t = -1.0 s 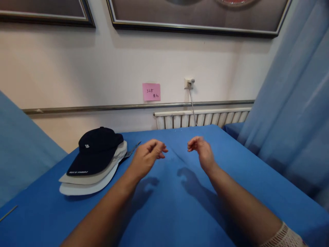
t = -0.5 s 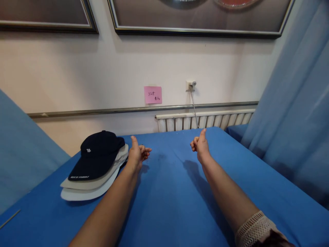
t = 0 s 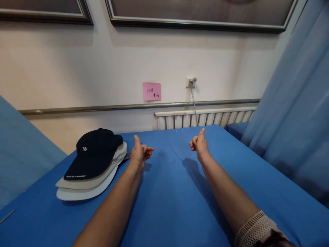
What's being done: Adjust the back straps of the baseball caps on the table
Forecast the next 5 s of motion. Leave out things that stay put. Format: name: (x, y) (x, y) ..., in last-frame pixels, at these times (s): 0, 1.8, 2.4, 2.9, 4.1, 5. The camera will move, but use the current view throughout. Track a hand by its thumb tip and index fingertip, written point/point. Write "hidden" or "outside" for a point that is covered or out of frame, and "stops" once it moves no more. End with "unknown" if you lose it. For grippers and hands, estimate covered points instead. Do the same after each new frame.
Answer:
dark navy baseball cap: (95, 152) hidden (171, 167) (176, 167) (166, 158) (167, 157)
right hand: (203, 129)/(195, 144) (173, 179)/(170, 181) (195, 151)/(191, 154) (192, 162)/(188, 161) (182, 177)/(177, 174) (187, 177)/(182, 174)

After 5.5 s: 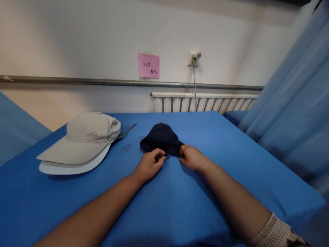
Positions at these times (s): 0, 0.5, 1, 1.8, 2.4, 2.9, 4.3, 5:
left hand: (166, 158)/(166, 158) (165, 157)/(166, 155) (165, 157)/(166, 156) (166, 158)/(164, 159) (163, 152)/(162, 158) (164, 154)/(160, 162) (166, 158)/(166, 162) (166, 159)/(166, 161)
right hand: (181, 158)/(180, 156) (173, 158)/(172, 154) (173, 160)/(170, 155) (173, 158)/(168, 154) (170, 158)/(173, 153) (170, 158)/(173, 153) (174, 158)/(174, 156) (173, 161)/(174, 158)

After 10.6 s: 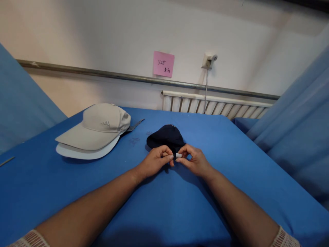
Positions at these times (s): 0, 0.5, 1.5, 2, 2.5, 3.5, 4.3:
left hand: (175, 157)/(172, 158) (176, 155)/(173, 157) (176, 156)/(175, 157) (177, 157)/(174, 157) (176, 158)/(175, 159) (177, 156)/(174, 156) (175, 155)/(173, 150)

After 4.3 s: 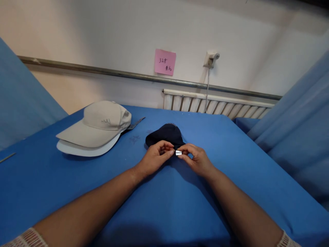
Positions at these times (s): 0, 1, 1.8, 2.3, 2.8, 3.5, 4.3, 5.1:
left hand: (175, 153)/(174, 149) (171, 155)/(174, 152) (170, 153)/(173, 151) (161, 140)/(160, 142) (161, 143)/(160, 145) (169, 150)/(165, 151) (175, 155)/(174, 154) (165, 147)/(164, 147)
right hand: (180, 156)/(178, 153) (179, 157)/(177, 154) (179, 159)/(176, 154) (182, 153)/(179, 149) (182, 152)/(179, 148) (179, 153)/(177, 148) (174, 156)/(170, 152) (185, 141)/(183, 151)

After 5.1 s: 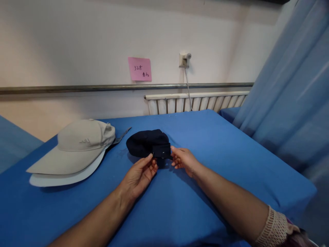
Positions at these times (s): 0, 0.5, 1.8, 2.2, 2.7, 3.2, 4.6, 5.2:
left hand: (153, 156)/(151, 157) (155, 158)/(153, 158) (158, 158)/(158, 161) (157, 158)/(158, 160) (158, 159)/(156, 161) (156, 158)/(152, 161) (158, 160)/(154, 162) (158, 159)/(156, 160)
right hand: (171, 146)/(172, 156) (167, 153)/(173, 155) (164, 162)/(162, 159) (165, 162)/(162, 158) (165, 162)/(164, 152) (167, 159)/(166, 154) (166, 160)/(163, 159) (164, 162)/(161, 159)

